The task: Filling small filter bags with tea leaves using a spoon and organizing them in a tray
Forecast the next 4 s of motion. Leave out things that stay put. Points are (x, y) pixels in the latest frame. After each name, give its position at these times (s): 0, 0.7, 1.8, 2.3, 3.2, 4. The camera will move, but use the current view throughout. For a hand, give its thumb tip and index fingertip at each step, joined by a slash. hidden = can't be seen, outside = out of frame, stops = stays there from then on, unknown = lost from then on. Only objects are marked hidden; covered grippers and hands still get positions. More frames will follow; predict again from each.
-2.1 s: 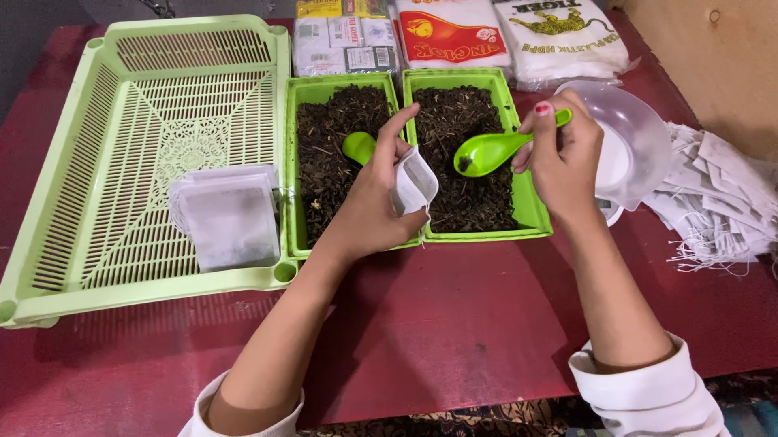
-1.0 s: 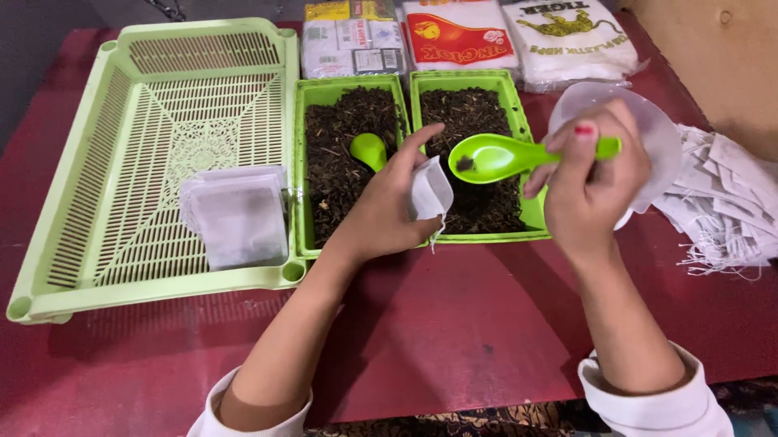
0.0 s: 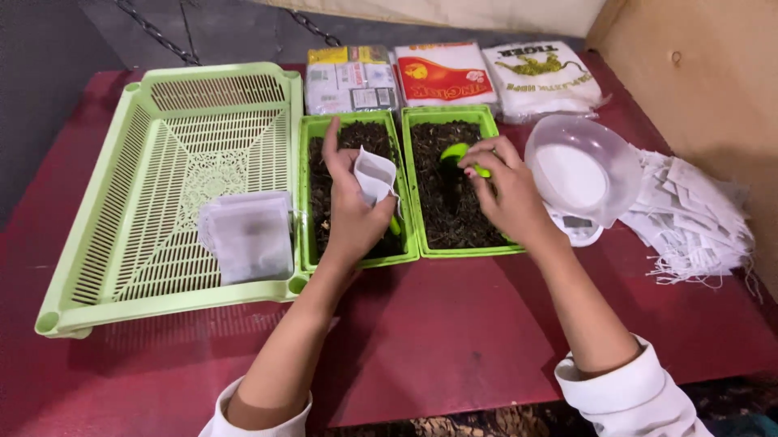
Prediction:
green plastic spoon: (466, 159) (483, 178) (479, 194) (480, 191) (507, 174) (471, 177)
white drawstring filter bag: (374, 177) (379, 180) (380, 182) (392, 187) (407, 196) (425, 191)
left hand: (384, 197)/(333, 123) (393, 202)/(347, 127) (389, 200)/(351, 124) (401, 209)/(366, 129) (413, 215)/(390, 136) (431, 213)/(412, 132)
right hand: (475, 171)/(465, 163) (500, 156)/(497, 176) (485, 156)/(484, 178) (501, 152)/(488, 174) (577, 134)/(532, 156) (531, 225)/(491, 194)

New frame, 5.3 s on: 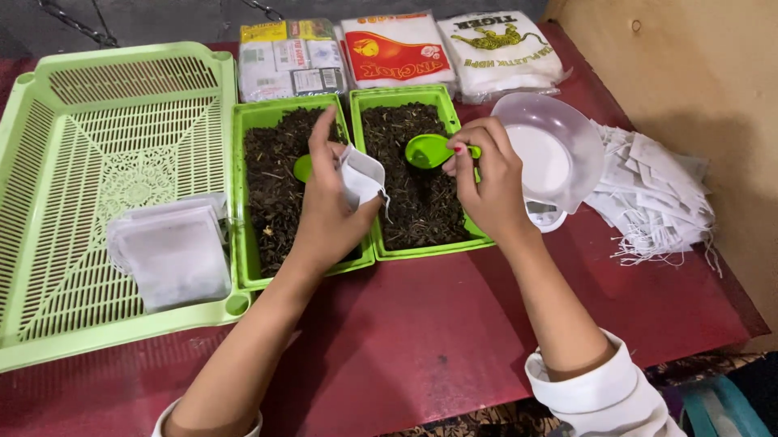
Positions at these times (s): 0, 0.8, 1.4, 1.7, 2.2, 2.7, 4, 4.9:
green plastic spoon: (438, 151) (435, 176) (453, 156) (431, 133) (437, 153) (450, 144) (450, 133) (452, 147)
left hand: (370, 197)/(327, 111) (369, 201)/(320, 117) (380, 204)/(344, 121) (378, 197)/(337, 120) (379, 199)/(339, 118) (382, 202)/(347, 121) stops
right hand: (463, 142)/(451, 150) (463, 156)/(446, 174) (490, 147)/(468, 166) (444, 158)/(429, 140) (460, 156)/(443, 154) (492, 139)/(466, 145) (463, 146)/(453, 136) (487, 136)/(466, 147)

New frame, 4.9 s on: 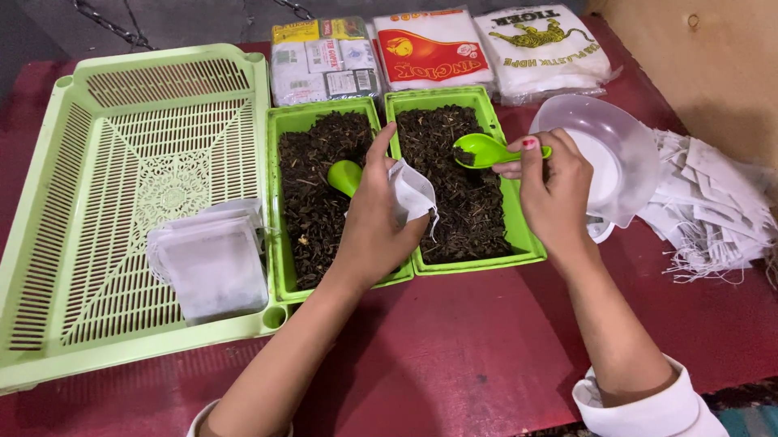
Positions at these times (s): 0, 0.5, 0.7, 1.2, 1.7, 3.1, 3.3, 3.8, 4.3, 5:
green plastic spoon: (495, 152) (501, 154) (505, 175) (503, 167) (497, 172) (454, 191) (456, 184) (492, 139) (480, 159) (498, 148)
right hand: (536, 140)/(510, 152) (575, 130)/(529, 150) (586, 131)/(534, 162) (581, 131)/(538, 157) (570, 164)/(528, 177) (487, 248)/(464, 223) (494, 253)/(468, 219) (521, 147)/(503, 145) (502, 154)/(493, 170) (554, 133)/(520, 155)

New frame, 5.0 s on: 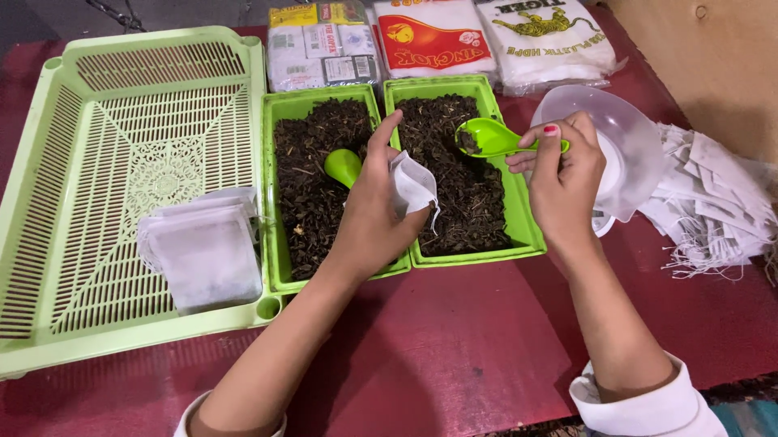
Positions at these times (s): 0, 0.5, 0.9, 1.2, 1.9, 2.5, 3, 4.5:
green plastic spoon: (502, 140) (504, 159) (503, 154) (504, 152) (511, 150) (470, 184) (459, 179) (460, 232)
white drawstring filter bag: (412, 185) (411, 185) (410, 185) (412, 186) (415, 190) (413, 195) (414, 191) (381, 205)
left hand: (421, 205)/(398, 117) (419, 207)/(399, 119) (418, 206)/(399, 118) (418, 210)/(399, 119) (421, 213)/(406, 122) (423, 212)/(403, 120) (421, 211)/(399, 118) (377, 195)/(404, 107)
right hand: (560, 125)/(524, 147) (560, 128)/(524, 159) (538, 133)/(520, 162) (559, 132)/(526, 155) (588, 115)/(545, 142) (525, 209)/(487, 209) (507, 214)/(475, 206) (439, 271)/(443, 231)

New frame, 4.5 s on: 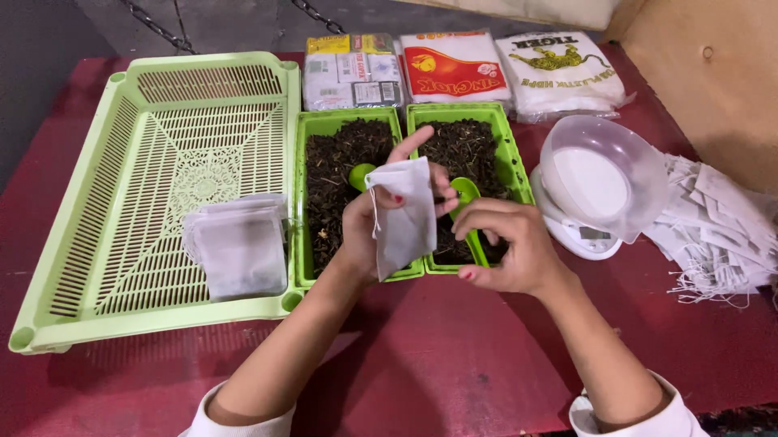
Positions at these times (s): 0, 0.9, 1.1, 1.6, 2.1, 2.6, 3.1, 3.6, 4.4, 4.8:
white drawstring filter bag: (404, 215) (450, 170) (472, 170) (478, 171) (486, 181) (489, 174) (481, 178) (485, 164) (499, 170) (495, 188)
left hand: (401, 204)/(428, 130) (458, 204)/(453, 179) (471, 210)/(458, 177) (464, 211)/(456, 184) (463, 208)/(466, 186) (465, 212)/(456, 166) (482, 219)/(470, 182) (477, 210)/(469, 181) (468, 202)/(462, 205) (460, 195)/(467, 189)
right hand: (453, 278)/(458, 243) (489, 190)/(497, 182) (497, 182)/(499, 180) (499, 185)/(502, 183) (487, 197)/(496, 182) (512, 181)/(513, 183) (516, 178)/(518, 193) (485, 202)/(490, 184) (488, 197)/(483, 185) (482, 198)/(479, 180)

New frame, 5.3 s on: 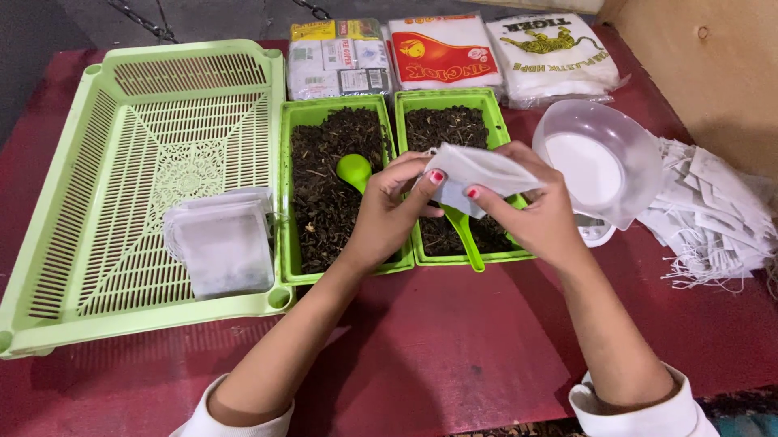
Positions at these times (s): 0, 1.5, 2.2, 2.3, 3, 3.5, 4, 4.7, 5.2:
white drawstring filter bag: (478, 176) (587, 142) stops
left hand: (439, 176)/(451, 168) (447, 194)/(459, 178) (446, 190)/(455, 180) (444, 188)/(453, 180) (444, 192)/(456, 182) (438, 195)/(451, 184) stops
right hand: (477, 192)/(480, 168) (609, 145)/(611, 144) (747, 127)/(741, 133) (736, 141)/(730, 139) (639, 208)/(639, 199) (593, 236)/(606, 201) (584, 238)/(597, 207) (584, 232)/(588, 217) (642, 198)/(632, 201)

